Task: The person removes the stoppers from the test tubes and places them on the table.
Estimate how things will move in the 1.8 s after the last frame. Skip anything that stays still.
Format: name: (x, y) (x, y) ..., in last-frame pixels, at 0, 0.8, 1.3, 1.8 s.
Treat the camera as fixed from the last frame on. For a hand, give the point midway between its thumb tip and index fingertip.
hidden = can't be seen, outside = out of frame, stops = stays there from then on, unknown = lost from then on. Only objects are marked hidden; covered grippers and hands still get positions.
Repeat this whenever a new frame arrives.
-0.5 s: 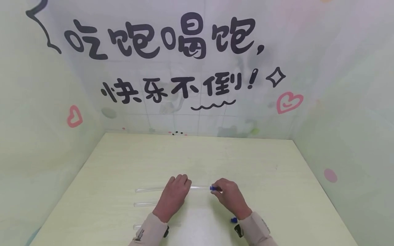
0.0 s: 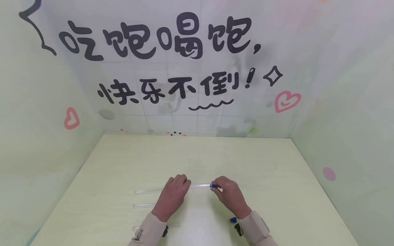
clear glass test tube: (193, 185) (190, 174) (175, 164) (164, 169)
small blue stopper: (214, 185) (214, 173) (227, 165) (234, 171)
left hand: (179, 186) (179, 175) (165, 165) (154, 169)
right hand: (206, 187) (207, 173) (220, 167) (226, 172)

